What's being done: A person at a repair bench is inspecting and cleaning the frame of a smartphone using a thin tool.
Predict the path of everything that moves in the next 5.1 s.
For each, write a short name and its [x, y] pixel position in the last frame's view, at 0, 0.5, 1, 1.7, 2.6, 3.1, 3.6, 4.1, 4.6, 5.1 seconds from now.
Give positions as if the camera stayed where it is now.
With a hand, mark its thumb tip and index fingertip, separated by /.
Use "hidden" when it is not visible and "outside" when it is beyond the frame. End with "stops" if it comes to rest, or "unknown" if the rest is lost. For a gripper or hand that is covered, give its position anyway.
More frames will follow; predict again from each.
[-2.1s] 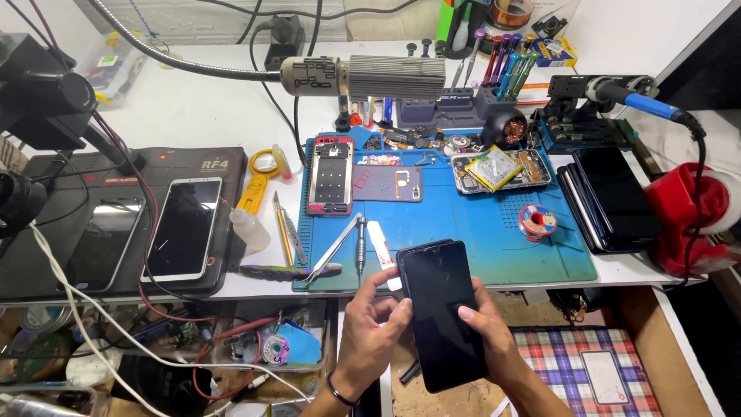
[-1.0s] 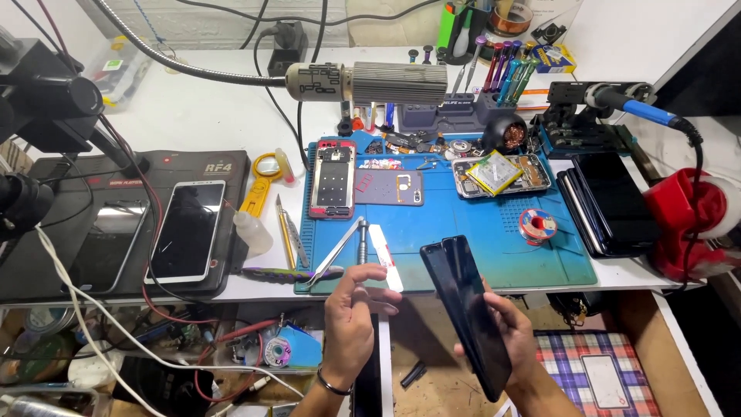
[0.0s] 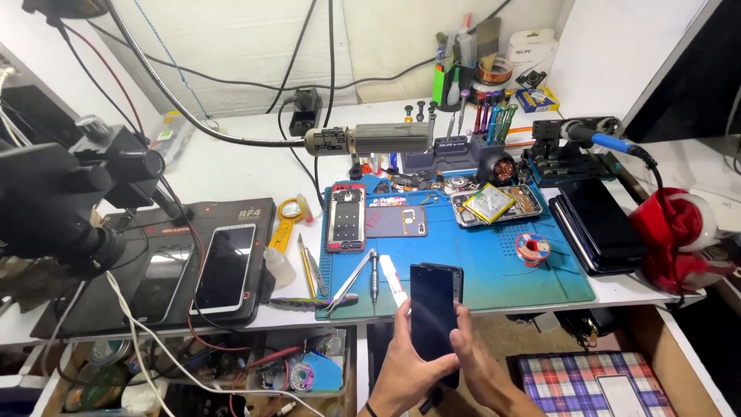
black smartphone with loose screen: [435, 322] [430, 310] [425, 316] [455, 338] [455, 330] stops
left hand: [461, 355]/[411, 299] [455, 351]/[417, 298] [414, 329]/[409, 314] [449, 389]/[438, 311] [441, 344]/[444, 281] [442, 350]/[440, 287] [445, 356]/[447, 295] [446, 354]/[445, 294] [440, 353]/[444, 291] [442, 346]/[443, 288]
right hand: [454, 328]/[440, 298] [451, 339]/[438, 302] [452, 355]/[473, 296] [443, 386]/[441, 308] [444, 361]/[454, 288] [444, 365]/[452, 292] [443, 367]/[442, 288] [444, 364]/[445, 294] [441, 362]/[445, 292] [439, 360]/[445, 292]

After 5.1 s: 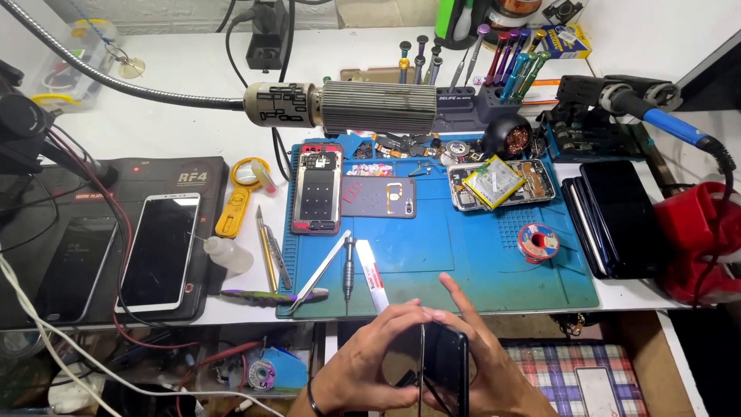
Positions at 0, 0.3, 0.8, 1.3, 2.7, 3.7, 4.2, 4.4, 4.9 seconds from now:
black smartphone with loose screen: [445, 371] [445, 371] [445, 371] [444, 371] [444, 370] [453, 365] [470, 316] [465, 298] [447, 286]
left hand: [425, 390]/[431, 317] [419, 387]/[430, 316] [420, 388]/[430, 316] [424, 387]/[428, 317] [416, 387]/[430, 315] [428, 391]/[432, 310] [424, 339]/[445, 266] [428, 328]/[440, 260] [426, 323]/[430, 251]
right hand: [418, 394]/[433, 315] [419, 394]/[434, 315] [419, 393]/[434, 313] [420, 394]/[433, 315] [419, 395]/[435, 313] [429, 394]/[442, 314] [437, 346]/[450, 265] [432, 333]/[446, 256] [437, 339]/[462, 239]

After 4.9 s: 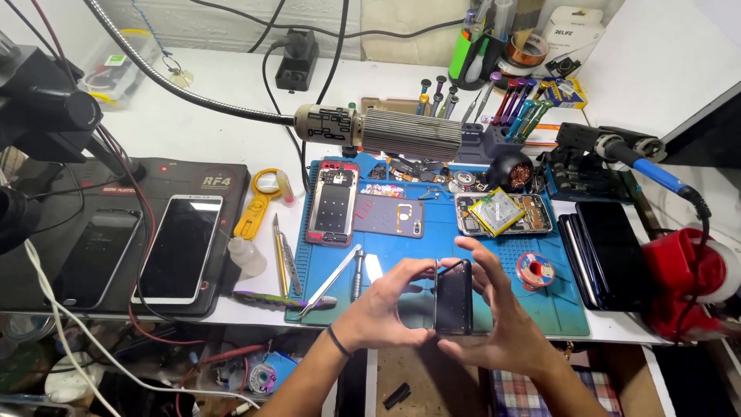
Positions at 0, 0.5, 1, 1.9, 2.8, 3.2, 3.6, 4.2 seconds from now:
black smartphone with loose screen: [453, 298] [451, 290] [456, 291] [457, 283] [455, 281] [460, 281] stops
silver metal tweezers: [330, 280] [330, 280] [330, 280] [330, 280] [330, 280] [330, 280] [328, 277] [297, 271]
left hand: [430, 332]/[439, 265] [432, 327]/[436, 256] [433, 325]/[440, 260] [433, 326]/[431, 252] [408, 397]/[413, 369] [370, 346]/[376, 324] [330, 287]/[312, 294] [297, 281]/[285, 276]
right hand: [441, 347]/[472, 254] [445, 322]/[434, 266] [449, 321]/[446, 257] [432, 320]/[446, 250] [427, 311]/[448, 248] [430, 308]/[455, 247] [439, 302]/[466, 244] [436, 310]/[463, 249]

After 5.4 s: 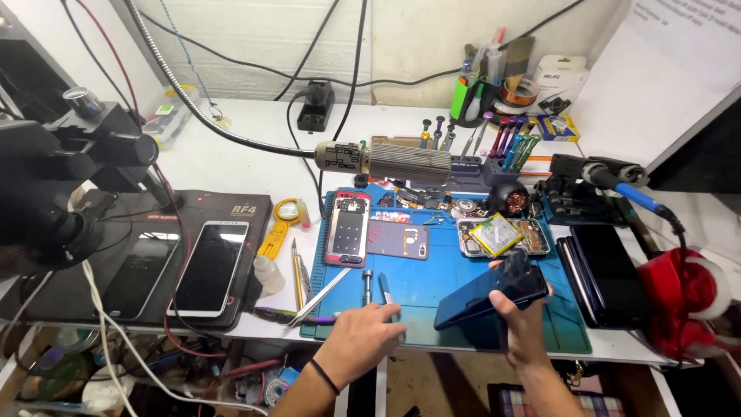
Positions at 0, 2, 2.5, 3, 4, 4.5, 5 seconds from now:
black smartphone with loose screen: [491, 292] hidden [444, 315] [439, 337] [455, 347] [497, 325] [493, 323]

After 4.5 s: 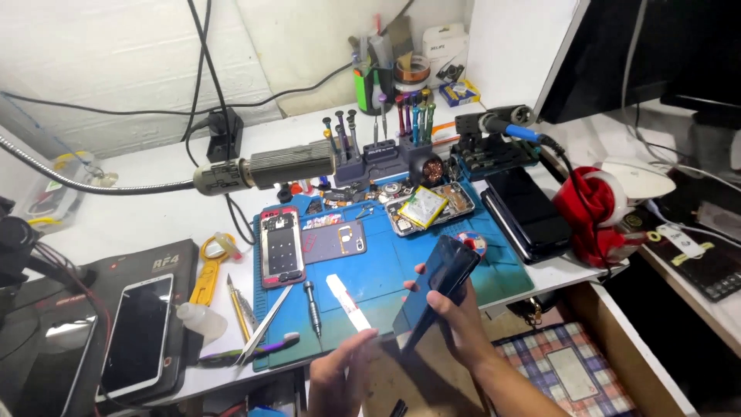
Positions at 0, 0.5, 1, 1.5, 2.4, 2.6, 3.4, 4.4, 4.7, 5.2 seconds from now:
black smartphone with loose screen: [435, 292] [432, 291] [412, 329] [416, 335] [452, 295] [441, 305] [418, 336] [441, 307] [420, 322] [409, 334]
left hand: [365, 351]/[375, 334] [384, 372]/[412, 340] [438, 354]/[439, 292] [373, 256]/[417, 279] [433, 408]/[420, 349] [458, 413]/[438, 342] [461, 245]/[463, 252] [420, 386]/[394, 321] [417, 376]/[379, 316] [414, 383]/[395, 323]
right hand: [429, 293]/[427, 266] [425, 298]/[422, 269] [397, 344]/[399, 292] [425, 351]/[394, 304] [465, 290]/[456, 249] [443, 305]/[421, 282] [418, 342]/[401, 301] [450, 310]/[430, 267] [405, 356]/[414, 279] [398, 376]/[396, 294]

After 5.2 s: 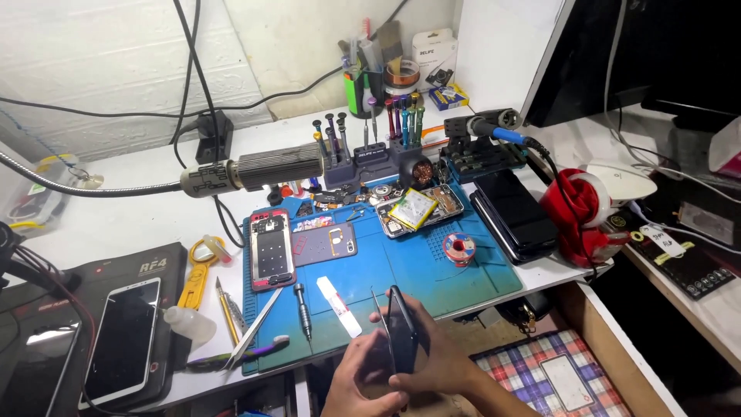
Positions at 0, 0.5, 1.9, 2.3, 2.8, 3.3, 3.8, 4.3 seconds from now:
black smartphone with loose screen: [401, 338] [374, 322] [386, 376] [383, 380] [387, 373] [383, 366] stops
left hand: [406, 387]/[387, 328] [372, 343]/[374, 323] [404, 401]/[369, 333] [402, 401]/[372, 331] [400, 396]/[370, 329] stops
right hand: [390, 380]/[387, 298] [400, 377]/[370, 307] [392, 403]/[365, 328] [389, 409]/[367, 331] [383, 402]/[368, 329] stops

